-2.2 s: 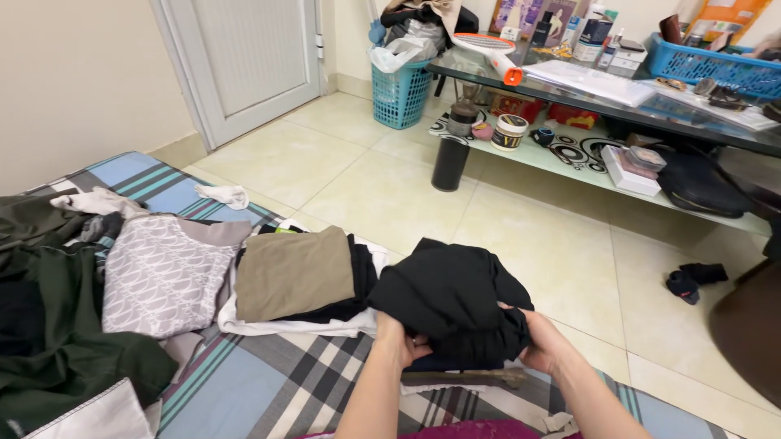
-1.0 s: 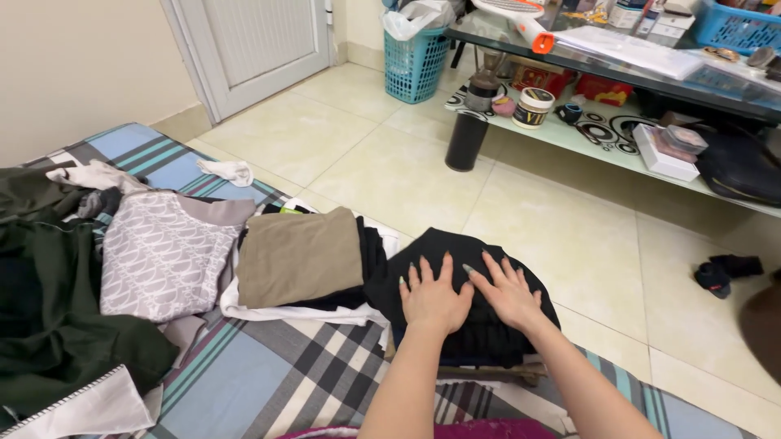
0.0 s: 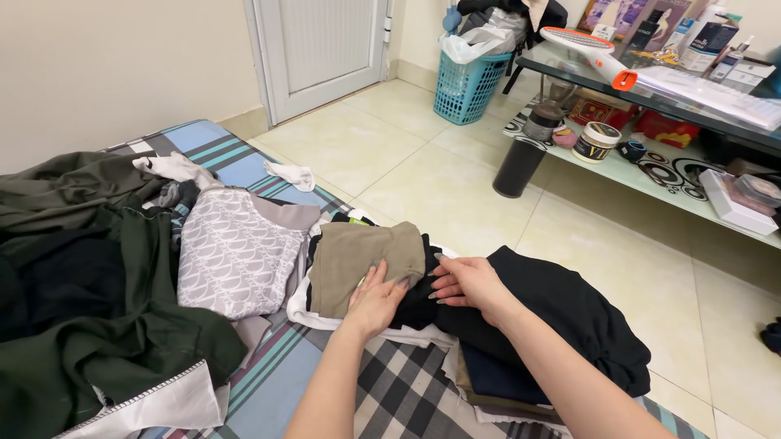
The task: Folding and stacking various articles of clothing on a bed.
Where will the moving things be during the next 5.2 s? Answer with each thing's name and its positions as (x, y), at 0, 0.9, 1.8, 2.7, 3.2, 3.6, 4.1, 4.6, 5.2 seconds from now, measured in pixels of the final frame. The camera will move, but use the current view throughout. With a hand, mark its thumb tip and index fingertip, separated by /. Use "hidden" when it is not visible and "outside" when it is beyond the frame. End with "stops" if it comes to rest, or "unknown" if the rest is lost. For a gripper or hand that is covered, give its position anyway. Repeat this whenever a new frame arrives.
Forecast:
khaki folded garment: (364, 262) (408, 251) (573, 320) (562, 322) stops
black garment with green tag: (421, 293) (421, 293) (421, 293) (421, 293) (370, 265) (372, 268) (423, 246) (563, 279) (561, 314)
left hand: (404, 288)/(403, 278) (375, 290)/(424, 310) (513, 312)/(477, 263) (424, 325)/(407, 268) (390, 279)/(388, 272) (411, 305)/(417, 274) (344, 282)/(405, 288) (517, 288)/(501, 256) (532, 334)/(459, 255)
right hand: (444, 258)/(436, 275) (447, 221)/(436, 222) (605, 336)/(587, 323) (518, 269)/(513, 259) (444, 266)/(440, 286) (419, 247)/(410, 260) (455, 226)/(446, 226) (600, 288)/(583, 286) (605, 317)/(611, 317)

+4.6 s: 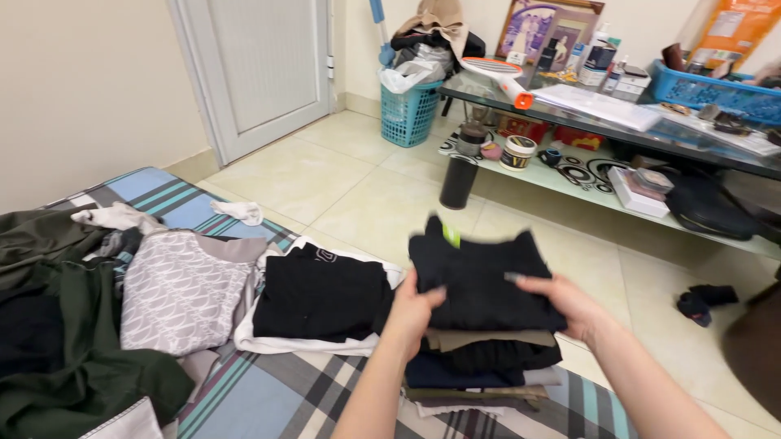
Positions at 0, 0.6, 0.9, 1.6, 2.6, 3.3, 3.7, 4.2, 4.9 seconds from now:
black garment with green tag: (482, 278) (485, 309) (477, 306) stops
plain black folded garment: (320, 296) (320, 296) (320, 296) (320, 296) (329, 293) (324, 287) (327, 284) (391, 261) (483, 310)
left hand: (445, 291)/(432, 264) (461, 330)/(395, 268) (484, 279)/(468, 232) (409, 302)/(396, 274) (348, 300)/(350, 299) (344, 291)/(338, 279) (345, 310)/(346, 289) (313, 274)/(355, 297) (444, 288)/(435, 283)
right hand: (519, 282)/(509, 282) (532, 307)/(541, 306) (507, 260)/(523, 234) (464, 270)/(477, 249) (383, 269)/(383, 289) (378, 259)/(375, 276) (358, 248)/(351, 273) (431, 224)/(412, 228) (539, 299)/(532, 295)

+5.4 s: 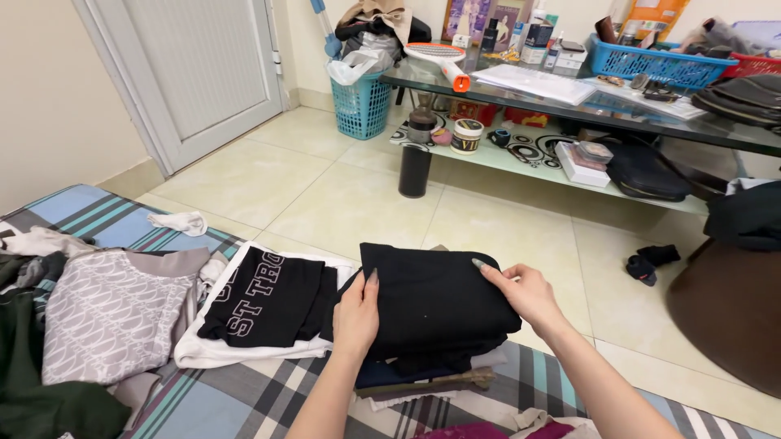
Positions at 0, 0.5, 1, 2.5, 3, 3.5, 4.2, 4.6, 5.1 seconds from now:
plain black folded garment: (433, 296) (440, 294) (445, 284) (437, 286) stops
black shirt with outlined lettering: (269, 299) (269, 299) (269, 299) (269, 299) (291, 294) (296, 289) (298, 282) (293, 283) (308, 280)
left hand: (371, 272)/(374, 267) (390, 261)/(380, 262) (387, 237)/(379, 248) (326, 307)/(306, 284) (295, 318)/(295, 312) (337, 342)/(319, 298) (295, 296)/(294, 288) (296, 296)/(299, 279) (240, 303)/(224, 291)
right hand: (486, 270)/(502, 282) (477, 266)/(490, 273) (512, 251)/(517, 270) (371, 260)/(387, 227) (327, 287)/(337, 277) (331, 288)/(340, 280) (329, 262)/(335, 263) (303, 256)/(316, 285) (320, 269)/(328, 257)

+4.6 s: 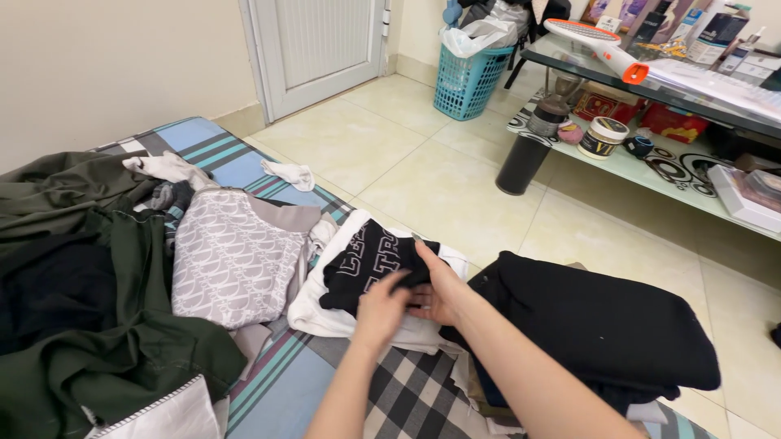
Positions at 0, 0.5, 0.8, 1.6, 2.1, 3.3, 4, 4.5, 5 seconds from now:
black shirt with outlined lettering: (376, 268) (388, 268) (401, 275) (393, 274) (395, 257) (573, 322) (589, 298) (595, 302) (586, 301)
left hand: (403, 290)/(404, 271) (344, 284)/(329, 267) (370, 291)/(350, 280) (363, 268)/(332, 263) (380, 211)/(380, 222) (519, 286)/(504, 308) (540, 248)/(525, 270) (556, 269)/(521, 270) (533, 292)/(506, 266)
right hand: (416, 247)/(413, 280) (425, 264)/(432, 252) (432, 267)/(435, 259) (420, 279)/(447, 270) (427, 263)/(415, 283) (651, 315)/(648, 318) (663, 329)/(639, 308) (664, 356)/(641, 304) (678, 341)/(649, 313)

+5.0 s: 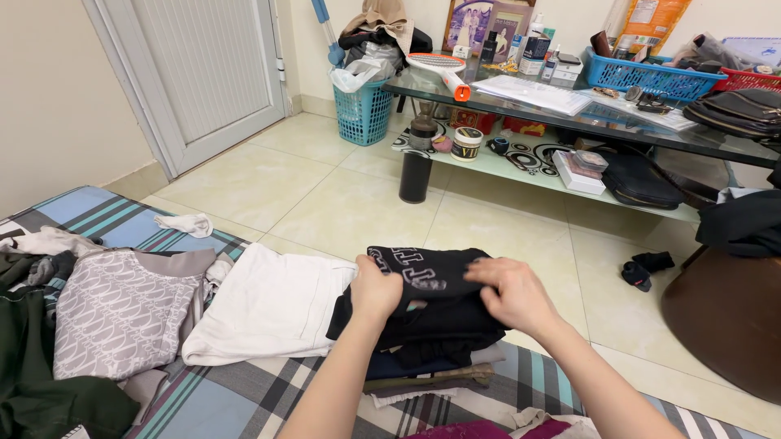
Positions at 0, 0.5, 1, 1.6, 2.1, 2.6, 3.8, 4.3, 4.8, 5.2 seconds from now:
black shirt with outlined lettering: (430, 274) (437, 288) (426, 288) (424, 284) (419, 280) (418, 271) (398, 202) (255, 290) (258, 303) (230, 312)
left hand: (390, 276)/(371, 260) (410, 260)/(394, 221) (348, 269)/(355, 273) (389, 255)/(385, 262) (396, 258)/(379, 286) (387, 221)/(407, 272) (378, 167)/(385, 155) (229, 291)/(238, 292) (242, 315)/(221, 280) (289, 313)/(276, 291)
right hand: (488, 289)/(470, 273) (443, 245)/(443, 238) (439, 277)/(447, 255) (432, 279)/(440, 254) (424, 315)/(416, 263) (428, 287)/(423, 271) (448, 208)/(400, 230) (308, 276)/(317, 261) (306, 314)/(324, 273) (301, 317)/(303, 290)

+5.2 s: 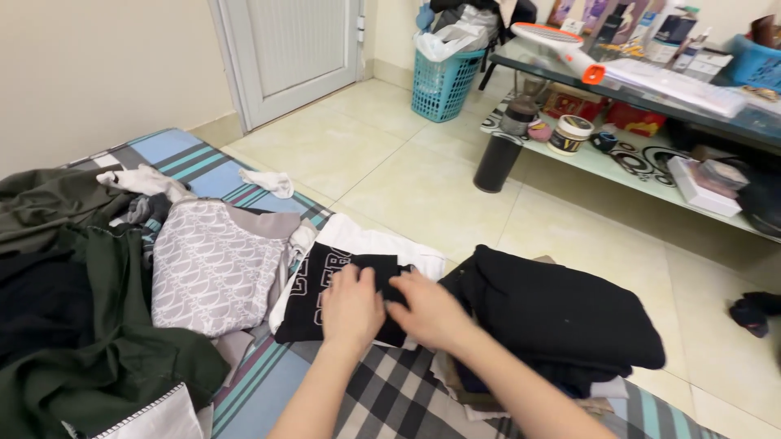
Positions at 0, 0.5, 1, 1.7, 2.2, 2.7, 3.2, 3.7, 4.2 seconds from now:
black garment with green tag: hidden hidden (544, 310) (544, 310) (544, 310) (544, 310) (533, 310) (550, 300) (555, 275)
plain black folded garment: (564, 311) (585, 319) (598, 308) (590, 183) (374, 262) (358, 284) (342, 290) stops
black shirt with outlined lettering: (342, 295) (358, 324) stops
left hand: (377, 301)/(363, 275) (501, 282)/(483, 300) (519, 241)/(533, 302) (537, 152)/(552, 141) (323, 252)/(327, 238) (313, 294)/(289, 261) (459, 273)/(439, 272) (502, 286)/(484, 307) (518, 230)/(500, 273)
right hand: (393, 308)/(394, 279) (532, 354)/(518, 278) (558, 313)/(543, 284) (658, 222)/(577, 228) (431, 253)/(431, 240) (403, 282)/(424, 276) (484, 305)/(476, 266) (531, 348)/(522, 287) (559, 280)/(545, 276)

